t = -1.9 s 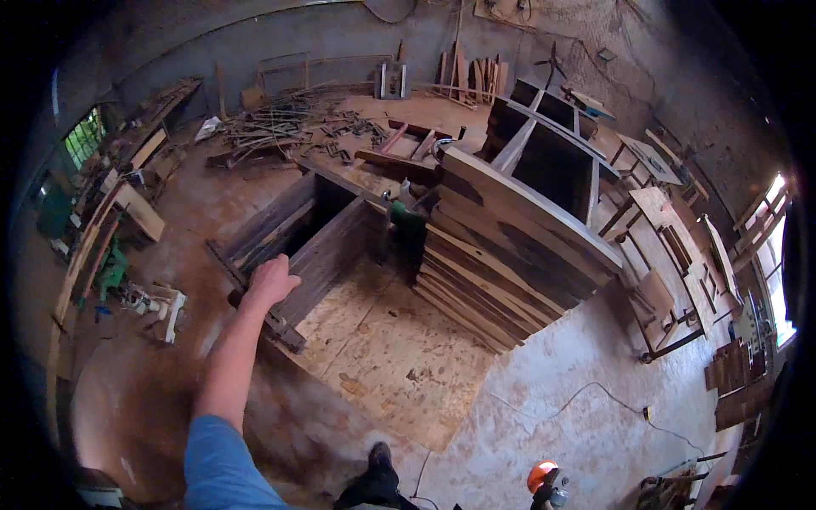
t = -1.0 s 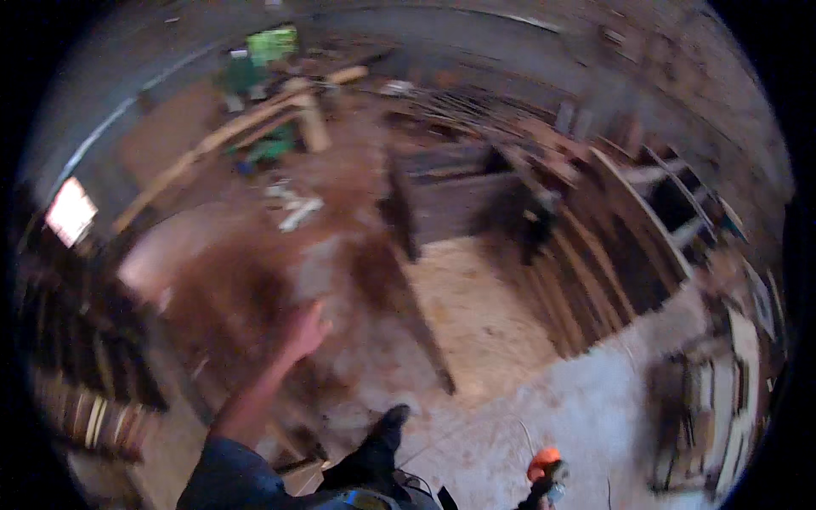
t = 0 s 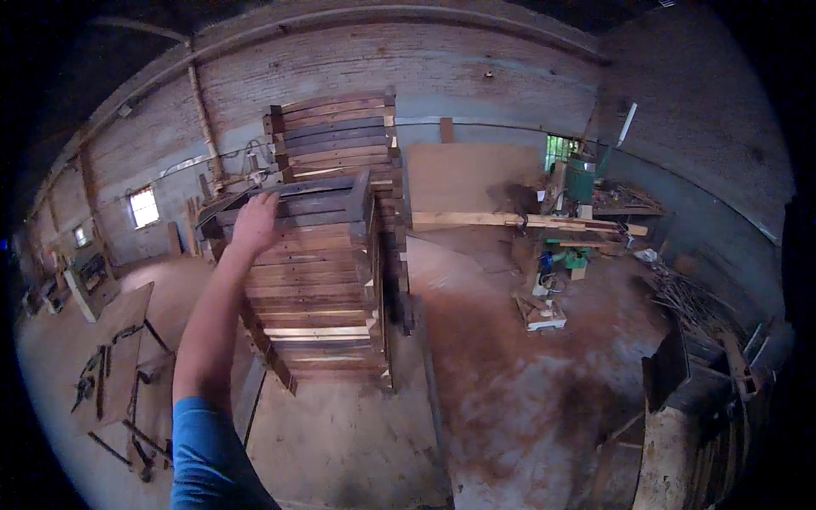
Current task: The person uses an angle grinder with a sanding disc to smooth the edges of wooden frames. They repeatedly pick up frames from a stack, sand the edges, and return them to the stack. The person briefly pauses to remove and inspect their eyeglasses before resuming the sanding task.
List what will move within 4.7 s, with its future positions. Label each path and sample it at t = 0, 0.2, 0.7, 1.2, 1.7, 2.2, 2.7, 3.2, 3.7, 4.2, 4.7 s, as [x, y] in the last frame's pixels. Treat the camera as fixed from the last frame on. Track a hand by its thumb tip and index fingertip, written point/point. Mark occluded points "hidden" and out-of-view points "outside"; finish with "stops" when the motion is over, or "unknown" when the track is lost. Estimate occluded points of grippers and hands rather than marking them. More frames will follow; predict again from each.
angle grinder with orange disc: outside outside outside outside outside outside outside outside [436, 504] [428, 474] [321, 476]
dark wooden frame: [291, 201] [294, 198] [305, 216] [306, 374] [345, 479] [348, 482] [349, 479] [346, 481] [350, 487] [342, 482] [336, 482]
left hand: [282, 227]/[275, 195] [278, 228]/[274, 206] [272, 256]/[274, 245] [296, 426]/[299, 415] outside outside/[341, 508] [298, 509]/[297, 496] [281, 508]/[279, 503] outside outside outside
right hand: outside outside outside outside outside outside outside outside outside/[438, 509] [414, 477]/[427, 477] [309, 482]/[326, 482]

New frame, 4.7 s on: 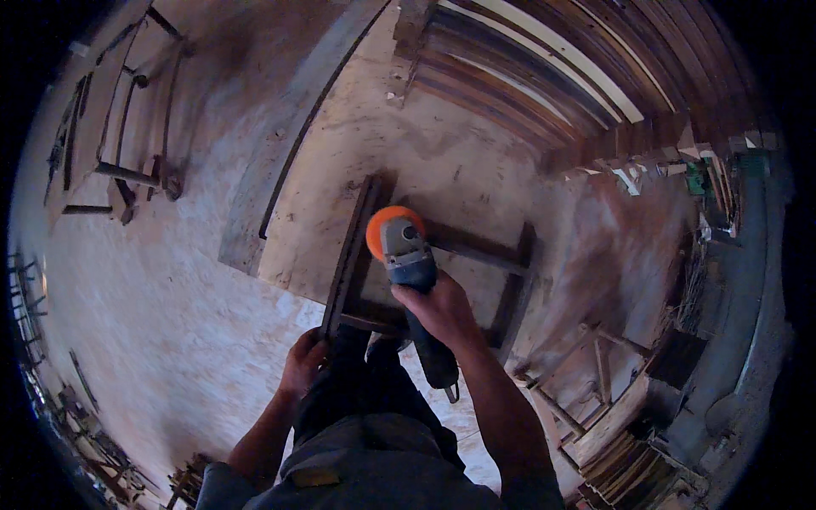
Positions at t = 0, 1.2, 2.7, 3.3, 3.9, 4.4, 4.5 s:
angle grinder with orange disc: [413, 278] [436, 367] [522, 428] [499, 367] [529, 297] [535, 295] [528, 292]
dark wooden frame: [431, 291] [428, 289] [434, 238] [431, 253] [418, 260] stops
left hand: [324, 344]/[328, 333] [300, 352]/[290, 332] [442, 198]/[463, 185] [390, 293]/[403, 277] [313, 307]/[307, 290] [318, 312]/[312, 290] [317, 313]/[311, 289]
right hand: [397, 291]/[412, 283] [422, 389]/[442, 364] [511, 437]/[512, 425] [490, 374]/[497, 369] [521, 297]/[521, 295] [528, 287]/[530, 287] [524, 287]/[525, 287]

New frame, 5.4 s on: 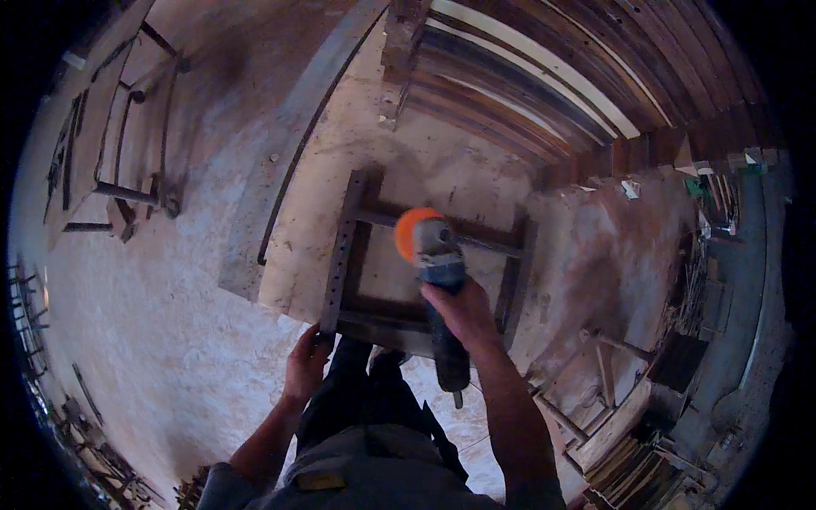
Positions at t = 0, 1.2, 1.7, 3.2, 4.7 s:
angle grinder with orange disc: [441, 280] [390, 361] [481, 382] [402, 253] [519, 482]
dark wooden frame: [427, 280] [427, 280] [427, 280] [427, 280] [590, 372]
left hand: [326, 343]/[322, 326] [269, 342]/[270, 330] [319, 295]/[315, 276] [280, 364]/[280, 354] [499, 317]/[486, 324]
right hand: [427, 288]/[439, 280] [375, 386]/[396, 357] [465, 396]/[480, 384] [389, 273]/[408, 264] [522, 481]/[511, 475]

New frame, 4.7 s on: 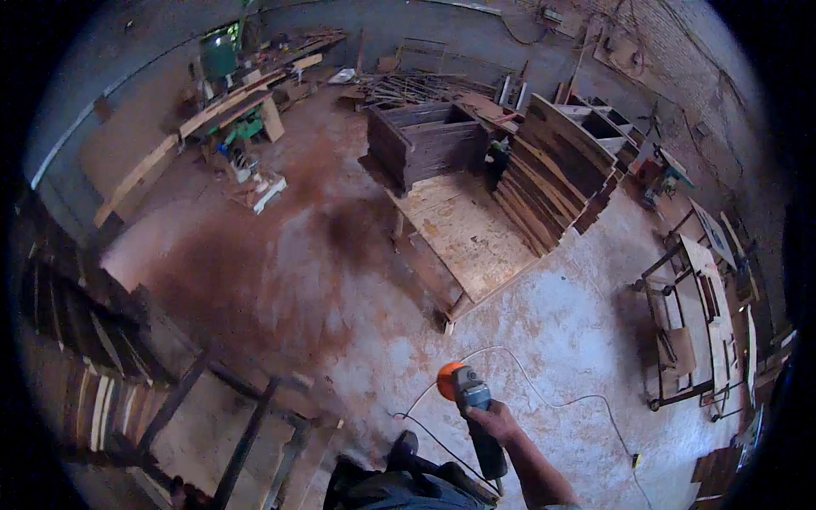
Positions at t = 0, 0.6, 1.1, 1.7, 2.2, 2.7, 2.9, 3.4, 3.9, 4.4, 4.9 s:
angle grinder with orange disc: [476, 408] [543, 384] [536, 375] [531, 363] [537, 369] [535, 362] [512, 364] [475, 369] [436, 372] [396, 374] [422, 389]
dark wooden frame: [210, 433] [390, 139] [427, 110] [424, 116] [425, 117] [410, 110] stops
left hand: [181, 487]/[188, 492] [313, 160]/[317, 161] [391, 112]/[390, 117] [397, 127]/[372, 118] [392, 135]/[372, 122] [335, 245]/[327, 238] [258, 368]/[256, 362] [138, 407]/[123, 400] unknown
right hand: [467, 412]/[469, 413] [537, 388]/[534, 393] [531, 379]/[524, 387] [527, 368]/[519, 378] [530, 375]/[523, 385] [530, 368]/[522, 380] [516, 370]/[510, 377] [414, 333]/[417, 338] [361, 353]/[371, 360] [415, 403]/[423, 406] [424, 394]/[424, 400]

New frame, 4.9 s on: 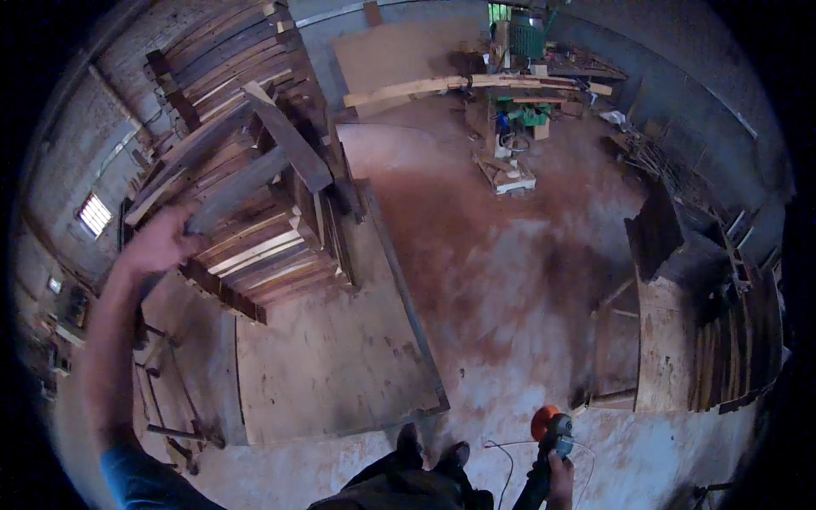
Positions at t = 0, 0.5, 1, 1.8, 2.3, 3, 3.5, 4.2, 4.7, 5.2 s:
angle grinder with orange disc: [555, 449] [563, 447] [551, 463] [439, 435] [435, 395] [415, 362] [314, 393] [310, 395] [333, 447] [330, 450]
dark wooden frame with pale patch: [223, 166] [331, 375] [343, 389] [339, 391] stops
left hand: [200, 240]/[202, 217] [329, 419]/[326, 411] [348, 426]/[345, 420] [302, 444]/[295, 433] [298, 450]/[303, 455] [308, 455]/[311, 456] [315, 462]/[318, 458] [320, 466]/[321, 460] [316, 496]/[319, 493] [311, 493]/[313, 489]
right hand: [555, 454]/[545, 457] [564, 452]/[555, 456] [547, 468]/[543, 467] [425, 447]/[446, 439] [421, 405]/[436, 401] [404, 370]/[417, 367] [303, 403]/[321, 399] [300, 402]/[318, 394] [329, 461]/[340, 443] [329, 464]/[342, 447]

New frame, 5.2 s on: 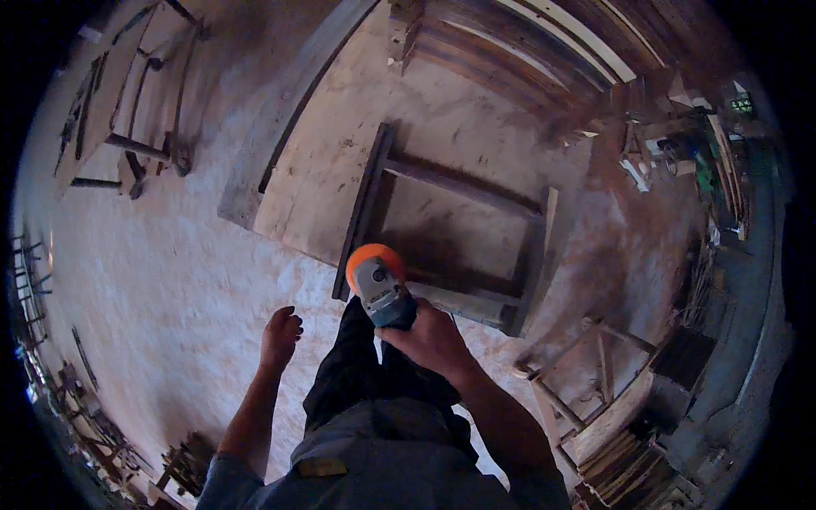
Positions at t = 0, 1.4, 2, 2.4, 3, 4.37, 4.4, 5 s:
angle grinder with orange disc: [391, 309] [536, 414] [517, 381] [503, 341] [537, 261] [386, 285] [382, 291] [511, 352]
dark wooden frame with pale patch: [444, 236] [469, 208] [421, 214] [434, 223] [434, 222] [427, 213] [427, 213] [440, 214]
left hand: [294, 320]/[293, 309] [488, 193]/[522, 170] [438, 178]/[448, 158] [318, 243]/[314, 222] [311, 274]/[312, 274] [284, 284]/[293, 283] [280, 283]/[289, 281] [342, 229]/[319, 209]
right hand: [386, 333]/[406, 311] [528, 419]/[524, 413] [506, 390]/[510, 378] [492, 350]/[501, 345] [533, 258]/[530, 260] [375, 306]/[398, 276] [372, 311]/[395, 281] [495, 361]/[506, 356]

